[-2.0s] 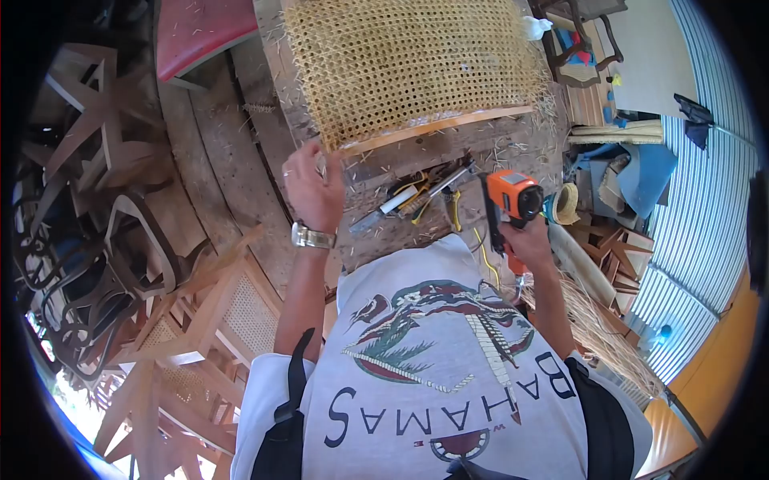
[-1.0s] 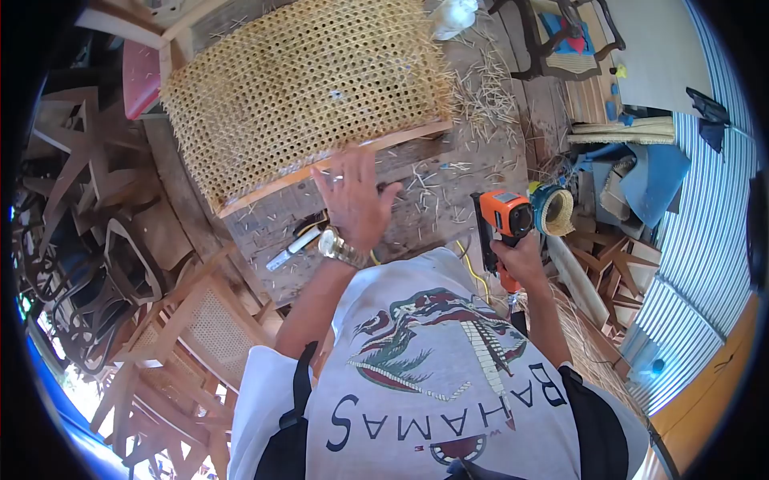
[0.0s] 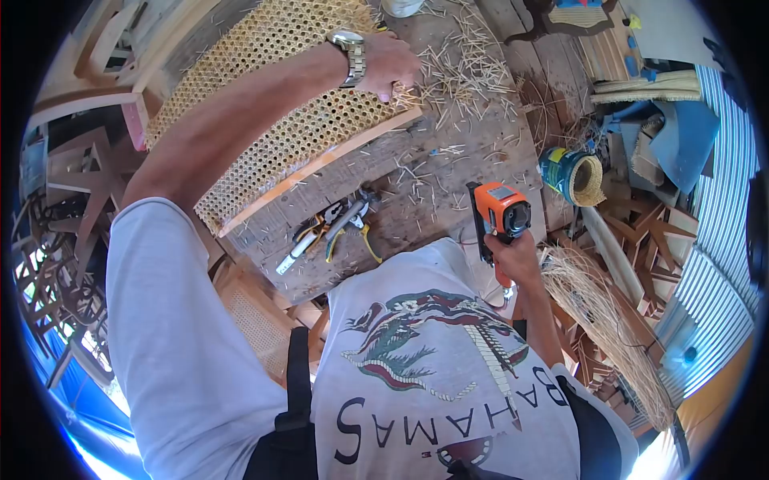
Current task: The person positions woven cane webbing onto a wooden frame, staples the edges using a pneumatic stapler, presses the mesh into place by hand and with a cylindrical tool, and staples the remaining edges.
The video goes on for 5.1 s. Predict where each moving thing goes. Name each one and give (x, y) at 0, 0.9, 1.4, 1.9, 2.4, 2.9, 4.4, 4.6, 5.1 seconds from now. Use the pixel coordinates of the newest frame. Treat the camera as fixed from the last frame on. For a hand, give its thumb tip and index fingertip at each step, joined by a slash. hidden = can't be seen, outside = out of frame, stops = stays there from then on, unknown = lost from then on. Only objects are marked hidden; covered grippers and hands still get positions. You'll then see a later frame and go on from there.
orange pneumatic stapler: (500, 211) (459, 206) (465, 204) (457, 198) (415, 163) (355, 177) (387, 165) (384, 158) (391, 153)
wooden frame with woven cane webbing: (288, 124) (294, 142) (294, 143) (299, 127) (251, 95) (250, 95) (256, 99) stops
left hand: (383, 98)/(397, 84) (390, 103)/(402, 86) (390, 104)/(397, 88) (392, 102)/(398, 93) (395, 87)/(393, 85) (396, 97)/(414, 87) (388, 97)/(401, 89) (385, 97)/(398, 89) (385, 100)/(406, 88)
right hand: (489, 238)/(490, 235) (449, 238)/(451, 229) (450, 233)/(453, 224) (448, 231)/(450, 219) (405, 202)/(408, 186) (353, 209)/(352, 195) (382, 202)/(382, 181) (379, 192)/(382, 180) (387, 186)/(390, 176)

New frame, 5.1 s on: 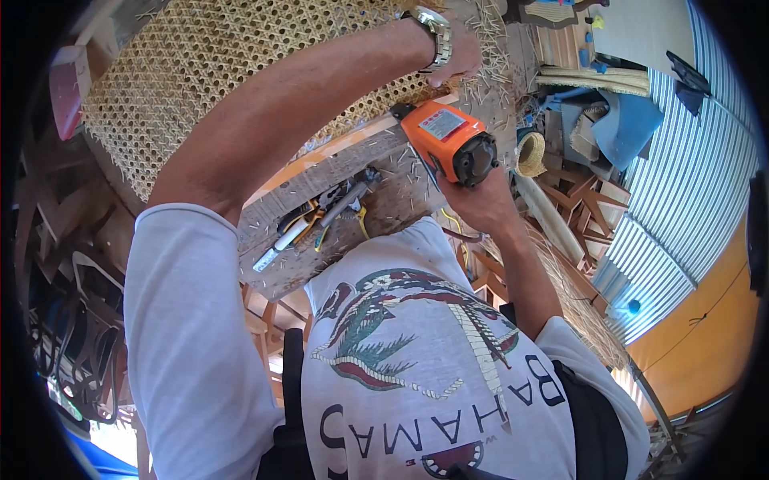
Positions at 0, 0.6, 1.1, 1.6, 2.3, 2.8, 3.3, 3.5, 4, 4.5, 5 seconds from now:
orange pneumatic stapler: (447, 142) (445, 139) (428, 141) (465, 135) (476, 134) (474, 130) (491, 130) (487, 127) (478, 124) (495, 123) (482, 118)
wooden frame with woven cane webbing: (244, 58) (241, 65) (243, 57) (246, 61) (254, 53) (252, 55) (252, 55) (255, 51) (259, 44) stops
right hand: (443, 177)/(442, 165) (446, 181)/(439, 160) (433, 179)/(434, 168) (456, 174)/(453, 145) (471, 170)/(470, 156) (469, 165)/(467, 151) (481, 167)/(479, 146) (480, 163)/(479, 145) (478, 162)/(476, 149) (489, 159)/(486, 140) (485, 155)/(486, 146)

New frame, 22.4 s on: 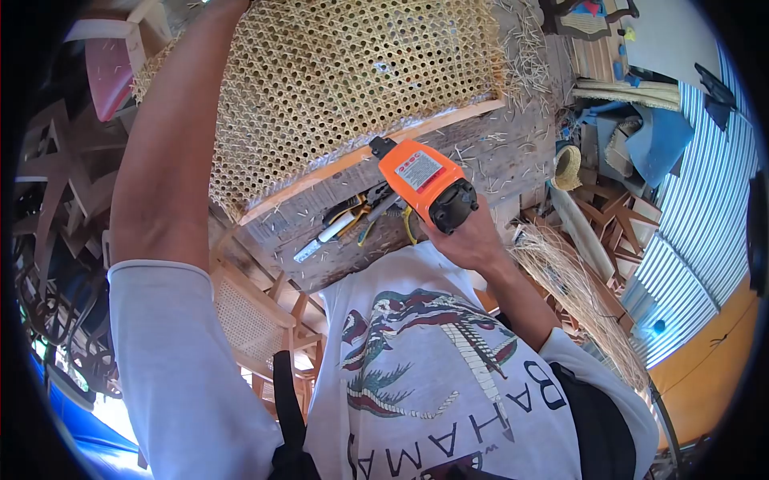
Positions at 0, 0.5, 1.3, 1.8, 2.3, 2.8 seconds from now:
orange pneumatic stapler: hidden hidden (495, 192) (519, 178) (524, 167) (533, 164)

